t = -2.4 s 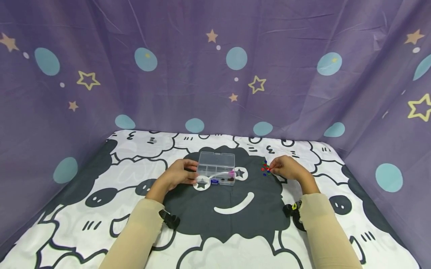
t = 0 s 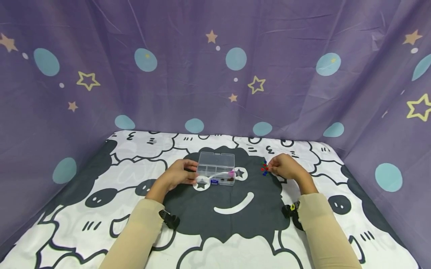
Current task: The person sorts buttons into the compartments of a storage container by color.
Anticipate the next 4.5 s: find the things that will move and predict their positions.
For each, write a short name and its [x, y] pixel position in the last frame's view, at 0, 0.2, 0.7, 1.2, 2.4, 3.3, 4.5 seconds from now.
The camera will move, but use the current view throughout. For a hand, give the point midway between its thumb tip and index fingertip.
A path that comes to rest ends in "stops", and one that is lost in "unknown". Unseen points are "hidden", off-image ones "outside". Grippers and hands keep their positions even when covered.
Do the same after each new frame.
red button: [267, 168] [266, 167] [255, 163] [242, 164] [216, 173] hidden hidden
right hand: [265, 170] [262, 168] [249, 164] [236, 164] [209, 173] [215, 172] [258, 165]

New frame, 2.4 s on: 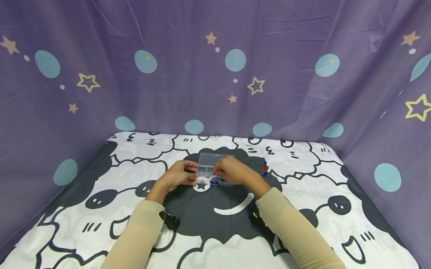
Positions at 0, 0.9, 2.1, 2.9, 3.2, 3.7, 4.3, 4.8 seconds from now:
right hand: [209, 174] [215, 173] [258, 166] [263, 170] stops

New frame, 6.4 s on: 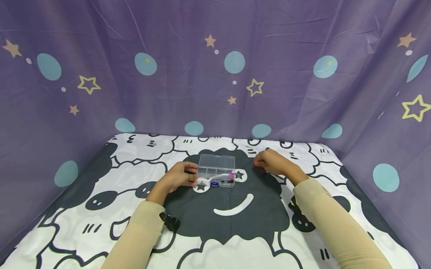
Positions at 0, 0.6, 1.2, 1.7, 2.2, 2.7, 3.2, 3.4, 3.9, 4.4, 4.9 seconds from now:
red button: [255, 165] [242, 165] [228, 168] [219, 172] [213, 176] [213, 180] stops
right hand: [250, 165] [236, 165] [223, 168] [213, 173] [208, 176] [215, 172] [237, 167] [245, 167] [256, 169] [258, 171] [258, 172]

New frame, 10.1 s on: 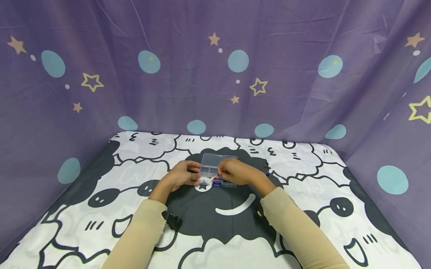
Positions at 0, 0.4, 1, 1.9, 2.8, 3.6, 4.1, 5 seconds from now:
red button: [220, 175] [216, 177] [212, 180] stops
right hand: [217, 174] [214, 175] [216, 171] [241, 165] [260, 167] [264, 174] stops

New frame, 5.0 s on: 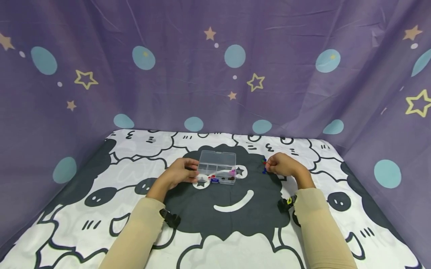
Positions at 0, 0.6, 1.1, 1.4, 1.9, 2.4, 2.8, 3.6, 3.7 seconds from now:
blue button: [265, 162] [262, 163] [249, 162] [239, 161] [227, 163] [217, 166] [216, 167] hidden hidden
right hand: [264, 170] [258, 164] [245, 162] [235, 161] [226, 164] [217, 164] [213, 167] [230, 162] [232, 162]

